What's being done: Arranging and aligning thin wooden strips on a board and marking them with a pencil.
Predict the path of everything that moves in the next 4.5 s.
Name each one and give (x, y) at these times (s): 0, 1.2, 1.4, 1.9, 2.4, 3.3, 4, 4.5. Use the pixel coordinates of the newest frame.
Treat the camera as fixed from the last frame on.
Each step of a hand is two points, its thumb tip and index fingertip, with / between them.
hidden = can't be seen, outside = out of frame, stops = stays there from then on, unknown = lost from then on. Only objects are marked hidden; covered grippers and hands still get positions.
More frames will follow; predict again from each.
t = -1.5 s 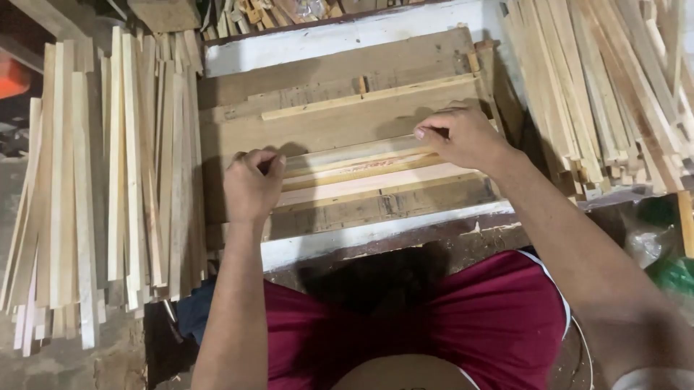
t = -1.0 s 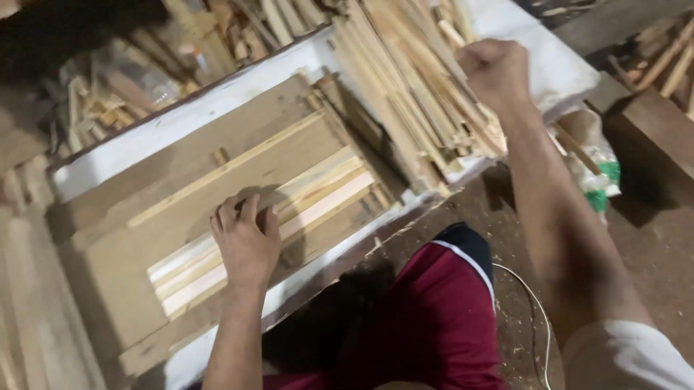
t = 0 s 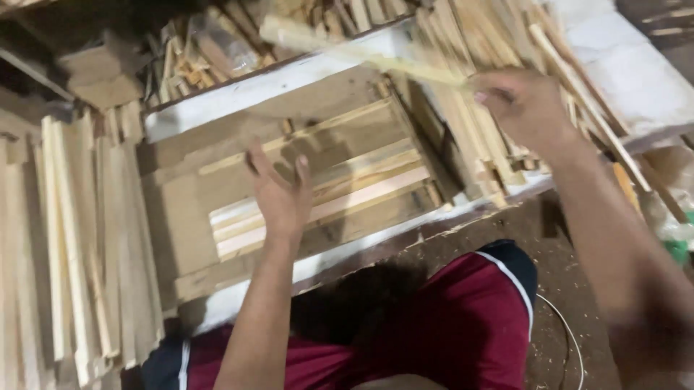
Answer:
greenish-yellow wooden strip: (396, 65) (317, 165) stops
cream wooden strip: (589, 106) (589, 106) (594, 115) (602, 101) (442, 88) (294, 160) (354, 148) (354, 148)
pinkish-orange wooden strip: hidden hidden hidden hidden hidden hidden (582, 89) (584, 56)
left hand: (303, 158)/(258, 137) (405, 145)/(405, 130) (536, 129)/(522, 96) (566, 118)/(545, 90) (324, 72)/(306, 64) (217, 196)/(218, 187) (550, 106)/(541, 75) (573, 79)/(550, 53)
right hand: (489, 100)/(474, 82) (581, 73)/(580, 69) (620, 140)/(622, 137) (623, 136)/(625, 132) (498, 100)/(499, 84) (338, 143)/(339, 140) (615, 103)/(628, 89) (618, 94)/(619, 85)

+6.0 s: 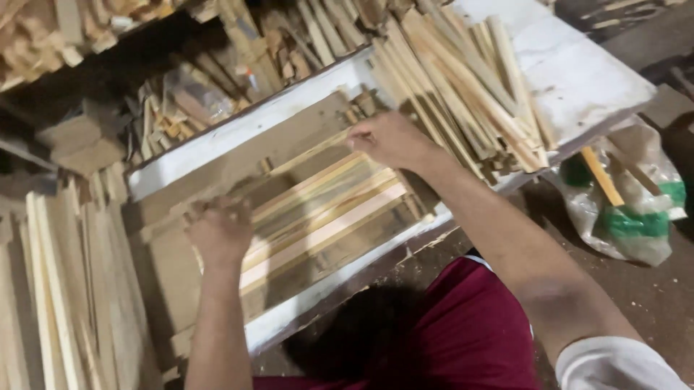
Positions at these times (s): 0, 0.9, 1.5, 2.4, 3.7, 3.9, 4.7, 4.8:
whitish wooden strip: hidden (445, 53) (283, 167) (283, 182) stops
tan wooden strip: hidden hidden hidden hidden (264, 166) (261, 186) (284, 178) (284, 178)
left hand: (241, 203)/(230, 204) (458, 87)/(446, 93) (169, 199)/(150, 206) (205, 223)/(203, 228) (161, 200)/(159, 200) (171, 225)/(170, 229) (372, 126)/(359, 119) (442, 119)/(432, 102)
right hand: (355, 150)/(353, 143) (513, 100)/(506, 97) (335, 163)/(330, 154) (334, 150)/(333, 147) (317, 149)/(319, 147) (304, 156)/(305, 158) (463, 91)/(462, 85) (484, 103)/(491, 91)

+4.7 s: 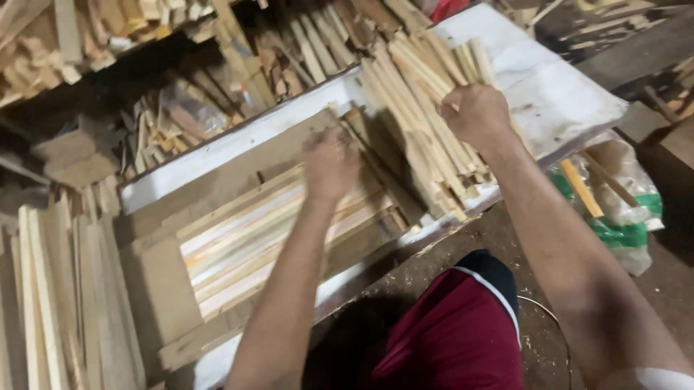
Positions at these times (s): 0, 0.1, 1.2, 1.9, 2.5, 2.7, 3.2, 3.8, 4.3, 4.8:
orange-brown wooden strip: hidden (464, 104) (267, 181) (251, 202) (253, 193) (253, 193) (253, 193) (253, 193) hidden hidden
black pencil: hidden hidden hidden hidden hidden hidden hidden (374, 129) (375, 121) (375, 114)
left hand: (356, 146)/(343, 138) (424, 140)/(415, 123) (175, 213)/(166, 214) (177, 241)/(176, 242) (266, 203)/(243, 192) (254, 207)/(234, 195) stops
right hand: (445, 113)/(444, 106) (466, 124)/(472, 112) (296, 172)/(294, 164) (281, 183)/(281, 178) (379, 155)/(377, 152) (393, 143)/(400, 151) (395, 149)/(402, 152) (378, 130)/(374, 129) (376, 139)/(387, 136) (360, 132)/(386, 122)

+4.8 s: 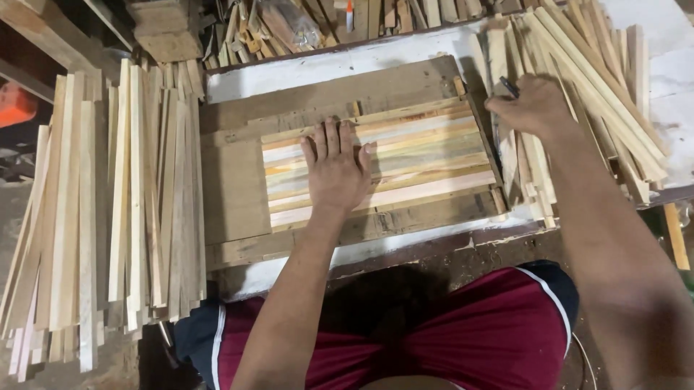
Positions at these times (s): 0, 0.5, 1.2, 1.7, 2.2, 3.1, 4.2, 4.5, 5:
black pencil: (514, 91) (398, 105) (406, 234) (423, 243) (410, 251) (443, 214) (409, 189) (411, 169) (428, 215)
flat wooden straightedge: (507, 114) (406, 138) (357, 159) stops
left hand: (367, 145)/(343, 124) (356, 137)/(337, 120) (359, 137)/(340, 115) (361, 140)/(348, 115) (358, 141)/(342, 111) (359, 138)/(347, 115) (360, 141)/(346, 115) (360, 139)/(347, 114) (364, 138)/(353, 112)
right hand: (490, 105)/(517, 103) (377, 133)/(406, 120) (378, 239)/(389, 258) (400, 231)/(398, 250) (381, 248)/(377, 255) (471, 179)/(420, 200) (391, 177)/(381, 194) (398, 155)/(386, 162) (414, 204)/(402, 236)

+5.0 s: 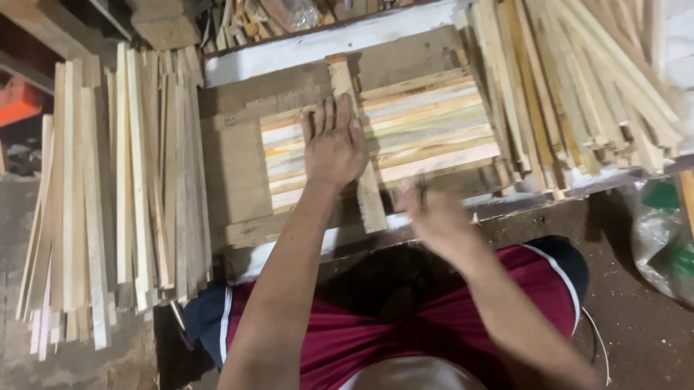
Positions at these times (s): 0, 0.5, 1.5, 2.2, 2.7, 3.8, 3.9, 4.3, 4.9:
black pencil: (421, 197) (427, 232) (573, 129) (539, 84) (555, 156) (494, 134) (504, 126) (527, 115) (517, 123)
flat wooden straightedge: (357, 144) (368, 144) (475, 119) (480, 117) (480, 117) (467, 108) (480, 104) (494, 100) (484, 96)
bunch of thin wooden strips: (376, 143) (376, 143) (376, 143) (376, 143) (376, 143) (376, 143) (376, 143) (357, 149) (355, 155)
left hand: (355, 124)/(343, 99) (364, 123)/(344, 100) (482, 109)/(460, 81) (485, 107)/(464, 78) (484, 110)/(463, 81) (286, 137)/(246, 129) (274, 144)/(243, 143) (256, 132)/(250, 134) (257, 131)/(251, 139)
right hand: (406, 186)/(397, 220) (400, 213)/(403, 235) (622, 120)/(572, 121) (518, 89)/(504, 108) (539, 144)/(525, 165) (460, 145)/(479, 136) (474, 134)/(492, 129) (494, 130)/(514, 113) (528, 139)/(502, 117)

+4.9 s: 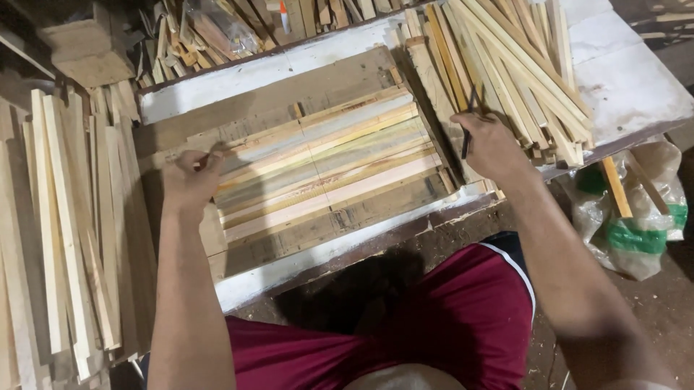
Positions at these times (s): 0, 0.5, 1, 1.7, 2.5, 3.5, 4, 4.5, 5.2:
bunch of thin wooden strips: (320, 170) (319, 167) (328, 174) (334, 179) (308, 151) (296, 197) (275, 207) (147, 204) (63, 233)
left hand: (217, 156)/(212, 164) (232, 161)/(231, 184) (274, 232)/(250, 182) (258, 235)/(249, 196) (246, 170)/(261, 161) (227, 213)/(237, 205) (213, 192)/(246, 192) (115, 187)/(93, 191) (5, 211)/(11, 210)
right hand: (480, 138)/(455, 120) (364, 167)/(360, 106) (354, 186)/(353, 144) (371, 190)/(359, 158) (315, 164)/(331, 145) (335, 192)/(325, 161) (275, 251)/(252, 200) (125, 278)/(139, 195) (51, 265)/(48, 238)

